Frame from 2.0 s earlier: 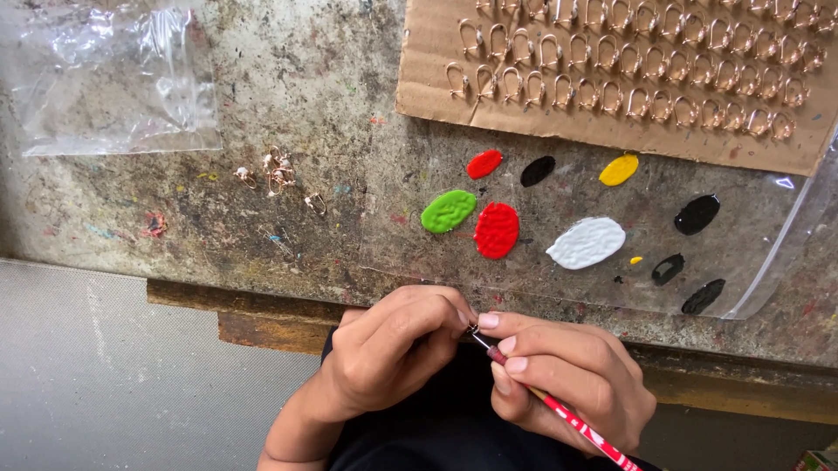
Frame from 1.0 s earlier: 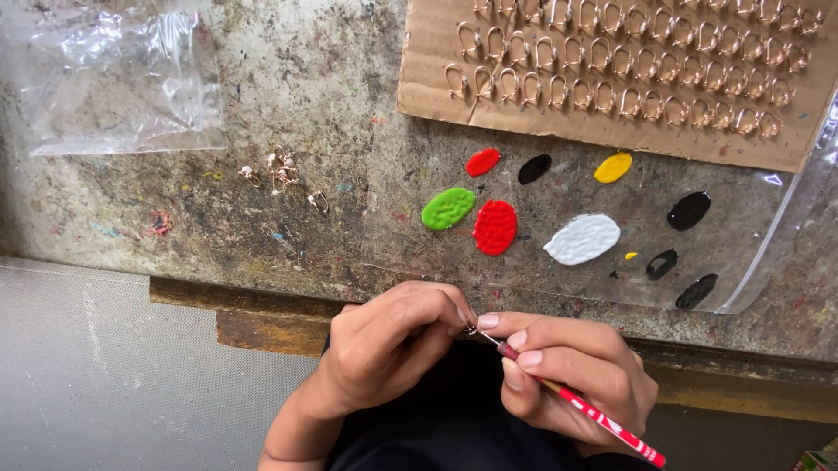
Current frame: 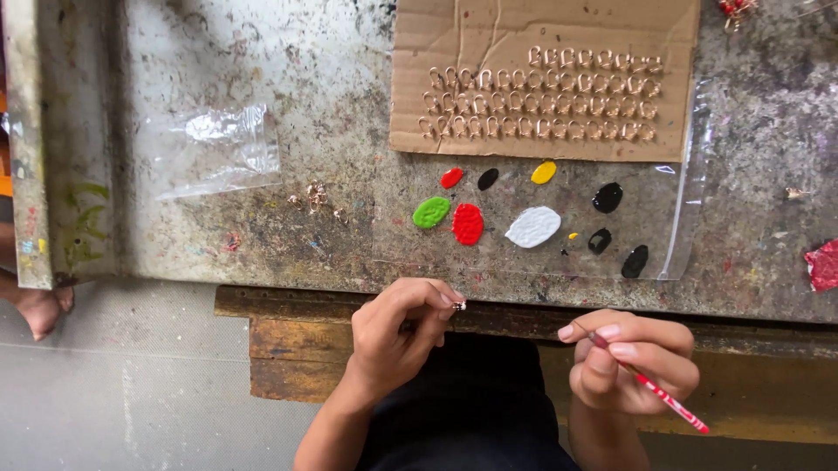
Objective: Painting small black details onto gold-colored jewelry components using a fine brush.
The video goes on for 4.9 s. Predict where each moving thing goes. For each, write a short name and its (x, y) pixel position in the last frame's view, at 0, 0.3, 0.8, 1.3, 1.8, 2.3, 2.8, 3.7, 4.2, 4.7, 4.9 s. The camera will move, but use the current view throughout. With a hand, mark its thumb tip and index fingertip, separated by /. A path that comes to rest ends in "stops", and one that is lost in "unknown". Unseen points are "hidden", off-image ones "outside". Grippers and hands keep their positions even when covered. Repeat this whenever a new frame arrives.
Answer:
red and white fine-tipped brush: (639, 377) (629, 364) (544, 357) (536, 355) (526, 350) stops
right hand: (606, 355)/(625, 351) (589, 333)/(607, 337) (498, 341)/(515, 340) (489, 340)/(505, 339) (482, 337)/(495, 337) stops

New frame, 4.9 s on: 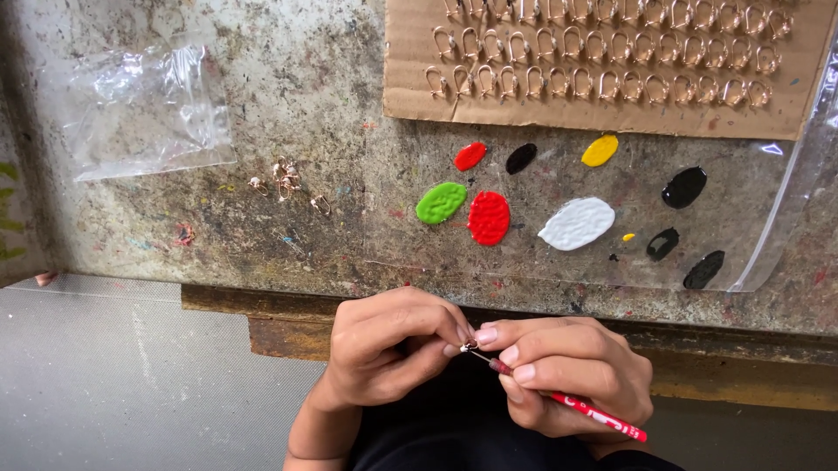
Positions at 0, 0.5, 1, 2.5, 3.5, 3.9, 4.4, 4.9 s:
right hand: (504, 371)/(523, 374) (505, 372)/(523, 375) (506, 375)/(524, 375) (518, 382)/(538, 381) (501, 367)/(524, 370) stops

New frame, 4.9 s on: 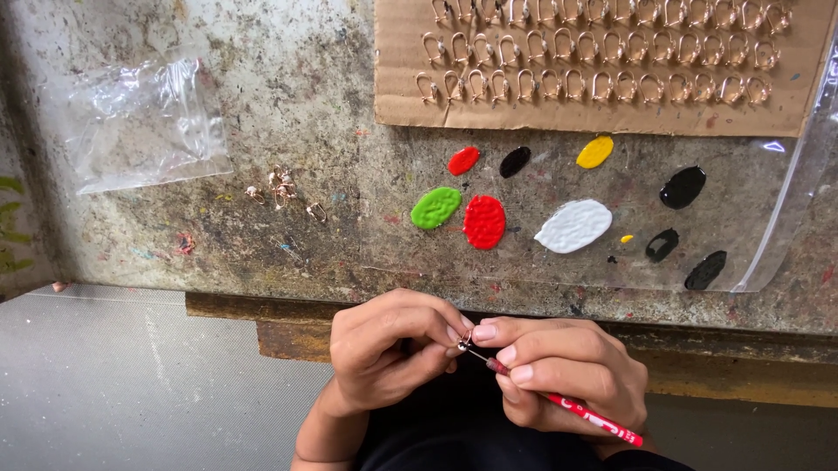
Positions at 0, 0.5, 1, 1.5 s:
red and white fine-tipped brush: (555, 398) (570, 403) (574, 409) (566, 401)
small gold earring component: (465, 341) (466, 343) (457, 362) (463, 364)
left hand: (452, 343)/(451, 338) (456, 346)/(454, 342) (452, 355)/(447, 356) (457, 361)/(458, 353)
right hand: (500, 374)/(518, 375) (517, 383)/(542, 379) (520, 393)/(543, 388) (509, 394)/(525, 383)

